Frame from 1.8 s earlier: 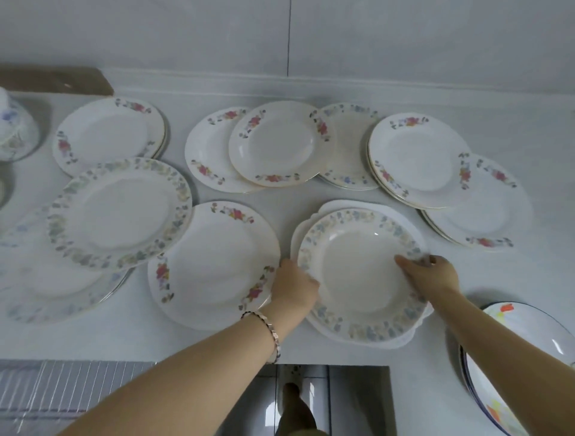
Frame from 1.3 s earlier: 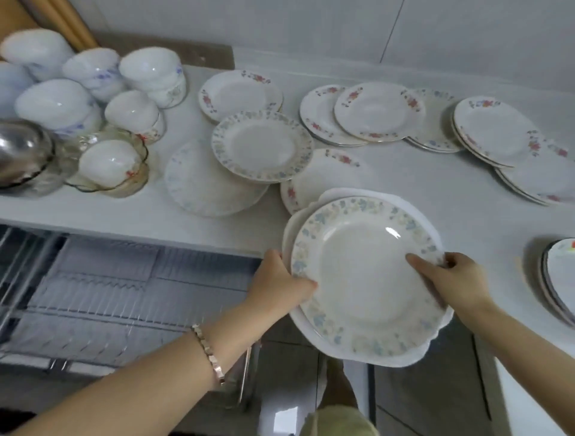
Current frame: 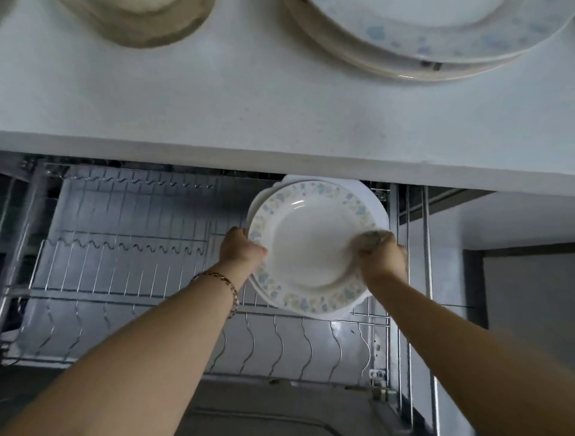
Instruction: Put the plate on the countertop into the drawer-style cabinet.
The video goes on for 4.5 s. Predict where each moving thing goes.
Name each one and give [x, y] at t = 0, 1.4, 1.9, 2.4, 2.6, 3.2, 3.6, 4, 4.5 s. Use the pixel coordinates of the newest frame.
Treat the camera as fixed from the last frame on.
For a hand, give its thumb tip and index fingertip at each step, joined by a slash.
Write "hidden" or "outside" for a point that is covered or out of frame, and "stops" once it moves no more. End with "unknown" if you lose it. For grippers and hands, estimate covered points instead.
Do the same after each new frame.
stack of leaf-rimmed plate and white scalloped plates: [314, 246] [378, 218] [378, 218] [378, 218] [378, 218] [378, 218] hidden hidden hidden
white plate with blue-green leafy rim: hidden outside outside hidden outside [315, 274] [325, 245] [327, 240] [329, 240]
left hand: [263, 249]/[256, 240] outside outside [380, 426]/[365, 339] outside/[274, 395] [253, 290]/[252, 264] [261, 251]/[254, 229] [262, 246]/[272, 223] [276, 255]/[268, 230]
right hand: [375, 252]/[377, 236] outside outside outside outside [372, 306]/[364, 294] [377, 284]/[371, 268] [366, 300]/[355, 282] [361, 288]/[355, 299]

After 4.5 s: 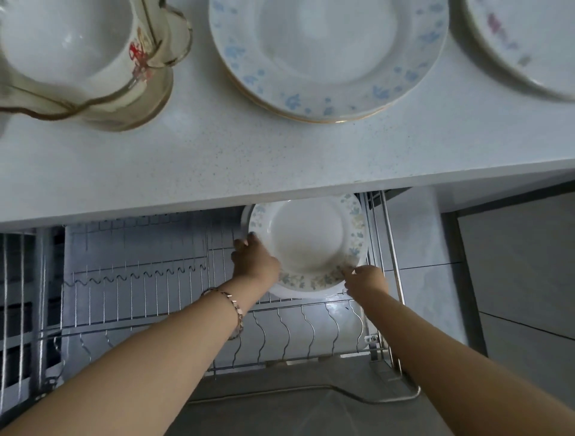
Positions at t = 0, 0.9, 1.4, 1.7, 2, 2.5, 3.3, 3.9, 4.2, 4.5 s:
white plate with blue-green leafy rim: [307, 238] [313, 241] [322, 245] [322, 245] [322, 245] [322, 245] hidden hidden hidden hidden
large white plate with pink flowers: [530, 40] [538, 28] outside [470, 246] [319, 350] [303, 256] [310, 237] [331, 230] stops
white plate with pale blue floral rim: [329, 36] [329, 36] [329, 36] [329, 36] [329, 36] [329, 36] [329, 36] [329, 27] [323, 39] [355, 62]
left hand: [266, 259]/[255, 237] [500, 57]/[476, 41] [531, 152]/[479, 123] [383, 329]/[375, 277] [241, 399]/[239, 370] [248, 266]/[242, 255] [270, 274]/[267, 264] [286, 62]/[256, 75] [252, 71]/[223, 75] [273, 113]/[249, 93]
right hand: [344, 270]/[340, 281] outside outside outside [404, 350]/[401, 336] [351, 273]/[352, 264] [347, 280]/[344, 283] outside [403, 25]/[404, 35] [448, 65]/[461, 43]

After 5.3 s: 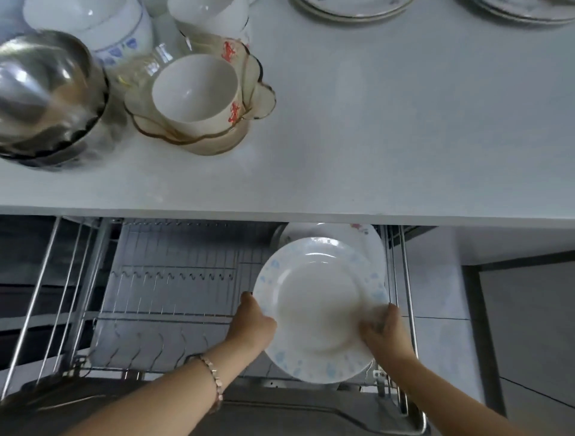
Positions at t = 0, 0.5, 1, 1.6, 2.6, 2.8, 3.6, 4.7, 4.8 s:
white plate with pale blue floral rim: [321, 309] [329, 281] [330, 262] [346, 258] stops
white plate with pink flower sprays: outside outside outside outside outside outside outside [303, 333] [309, 322]
left hand: [266, 318]/[259, 302] [279, 285]/[275, 274] [296, 285]/[292, 266] [329, 298]/[342, 298] outside outside outside [236, 343]/[237, 370] [254, 323]/[247, 352]
right hand: [362, 330]/[370, 313] [370, 301]/[370, 295] [364, 305]/[360, 305] [400, 307]/[396, 320] outside outside outside [366, 302]/[356, 283] [366, 296]/[359, 280]

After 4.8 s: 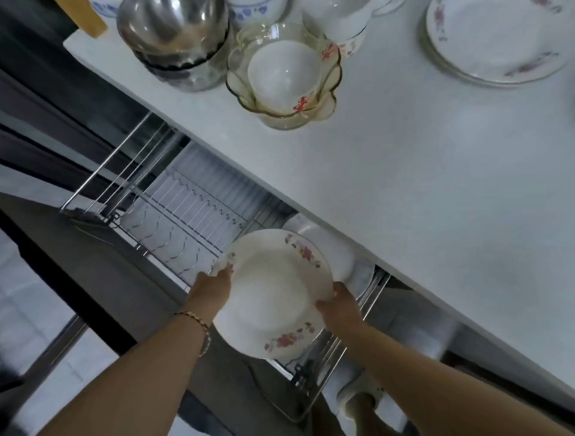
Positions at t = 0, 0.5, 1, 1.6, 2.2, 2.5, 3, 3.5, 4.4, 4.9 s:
white plate with pink flower sprays: [271, 293] [311, 272] [315, 277] [315, 277] [315, 277] [315, 277] [315, 277] [315, 277] [315, 277] hidden
white plate with pink flower sprays: outside outside outside outside outside outside outside [452, 372] [303, 279] [319, 264]
left hand: [230, 265]/[215, 281] [274, 255]/[266, 247] [299, 277]/[305, 283] outside outside outside/[566, 119] outside [358, 426]/[373, 377] [253, 269]/[265, 249] [277, 263]/[291, 236]
right hand: [320, 301]/[326, 288] [341, 297]/[358, 279] [355, 314]/[350, 299] outside outside outside outside outside [316, 321]/[335, 322] [320, 309]/[350, 305]

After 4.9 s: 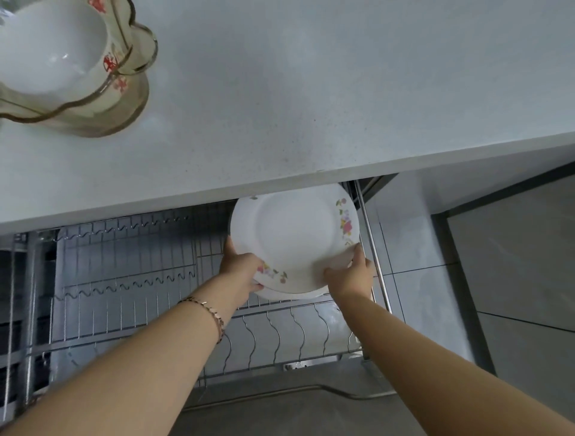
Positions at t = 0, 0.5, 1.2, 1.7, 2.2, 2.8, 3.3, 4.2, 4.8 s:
white plate with pink flower sprays: [295, 236] [275, 228] [275, 228] [275, 228] [275, 228] [275, 228] hidden hidden hidden
black-rimmed plate with orange flowers: outside outside outside outside outside [318, 278] [300, 240] stops
left hand: [256, 272]/[246, 237] [294, 275]/[301, 275] outside outside outside [248, 344]/[256, 298] [245, 261]/[247, 241] [405, 169]/[423, 175] outside
right hand: [332, 272]/[351, 244] [370, 275]/[359, 262] outside outside outside [400, 300]/[392, 297] [332, 251]/[340, 245] [494, 180]/[465, 185] outside

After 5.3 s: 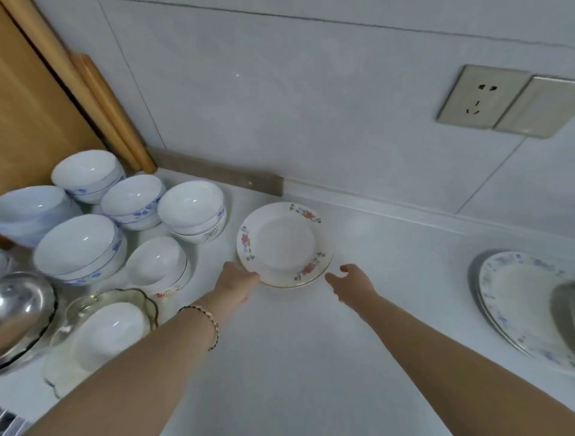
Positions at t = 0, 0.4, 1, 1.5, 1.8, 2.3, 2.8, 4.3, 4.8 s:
gold-rimmed plate with pink flowers: [285, 245] [285, 249] [382, 344] outside outside outside outside outside outside
left hand: [259, 276]/[250, 273] [249, 268]/[251, 255] [342, 408]/[330, 370] outside outside outside outside outside unknown
right hand: [324, 273]/[340, 269] [319, 264]/[319, 262] [465, 408]/[453, 386] outside outside outside outside outside outside

